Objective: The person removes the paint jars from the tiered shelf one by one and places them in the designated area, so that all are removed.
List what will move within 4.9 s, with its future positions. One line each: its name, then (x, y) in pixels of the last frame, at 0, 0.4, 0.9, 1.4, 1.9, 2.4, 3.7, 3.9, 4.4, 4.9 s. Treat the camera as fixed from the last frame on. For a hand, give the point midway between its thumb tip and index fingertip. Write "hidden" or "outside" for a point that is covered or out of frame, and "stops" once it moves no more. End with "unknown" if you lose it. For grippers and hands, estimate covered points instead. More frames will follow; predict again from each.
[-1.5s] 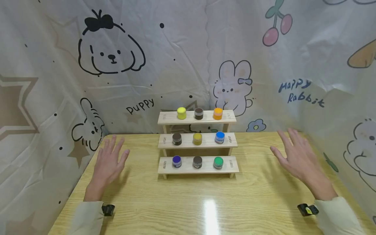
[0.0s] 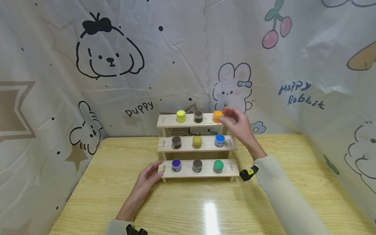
orange paint jar: (217, 116) (218, 116) (226, 117) (241, 122) (251, 134) (248, 143) (244, 148) stops
right hand: (220, 113) (216, 114) (224, 115) (240, 122) (250, 132) (247, 141) (245, 145) (247, 144) (249, 136) (240, 132)

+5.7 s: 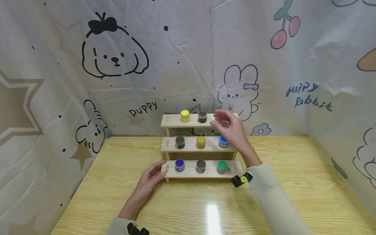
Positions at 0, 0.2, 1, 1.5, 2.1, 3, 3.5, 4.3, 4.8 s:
dark brown paint jar: (202, 117) (202, 117) (202, 117) (214, 117) (238, 124) (265, 138) (267, 145) (266, 151) (265, 152)
right hand: (212, 117) (207, 115) (202, 115) (213, 116) (236, 124) (263, 137) (265, 143) (265, 148) (264, 149)

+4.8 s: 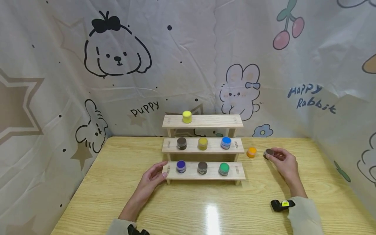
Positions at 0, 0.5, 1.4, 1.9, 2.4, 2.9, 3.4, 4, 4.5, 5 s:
bright yellow paint jar: (187, 117) (187, 117) (187, 117) (187, 117) (187, 117) (187, 117) (187, 117) (198, 117) (217, 120) (242, 128)
right hand: (267, 150) (270, 144) (242, 140) (218, 128) (199, 117) (190, 114) (187, 115) (198, 116) (216, 118) (240, 127)

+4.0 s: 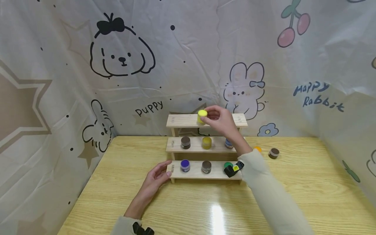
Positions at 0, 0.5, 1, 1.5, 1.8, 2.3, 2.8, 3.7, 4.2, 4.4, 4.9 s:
bright yellow paint jar: (202, 116) (220, 119) (246, 127) (265, 135) (277, 137) (293, 147) (293, 153) stops
right hand: (202, 115) (220, 117) (244, 126) (264, 134) (275, 136) (289, 145) (291, 151) (296, 144) (282, 132) (271, 132) (248, 135)

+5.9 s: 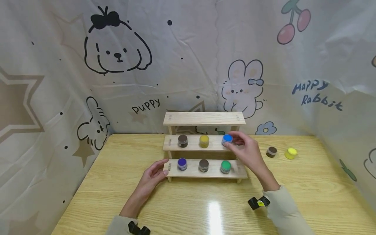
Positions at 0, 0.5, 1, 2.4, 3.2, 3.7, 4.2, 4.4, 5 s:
blue paint jar: (227, 140) (234, 144) (247, 150) (257, 163) stops
right hand: (225, 139) (232, 142) (245, 148) (255, 159) (256, 160) (258, 153) (244, 148) (234, 145) (211, 137)

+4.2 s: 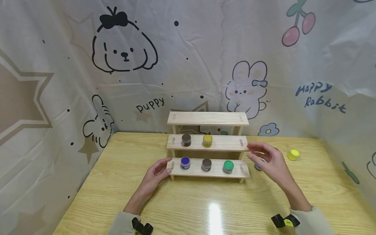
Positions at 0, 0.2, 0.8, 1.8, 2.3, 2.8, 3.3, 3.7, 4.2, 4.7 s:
mustard yellow paint jar: (207, 140) (207, 140) (207, 140) (208, 140) (215, 141) (230, 145) (249, 151) (265, 151) (277, 154) (277, 161)
right hand: (247, 148) (237, 145) (214, 137) (206, 138) (213, 139) (228, 144) (247, 149) (262, 150) (274, 151) (274, 157)

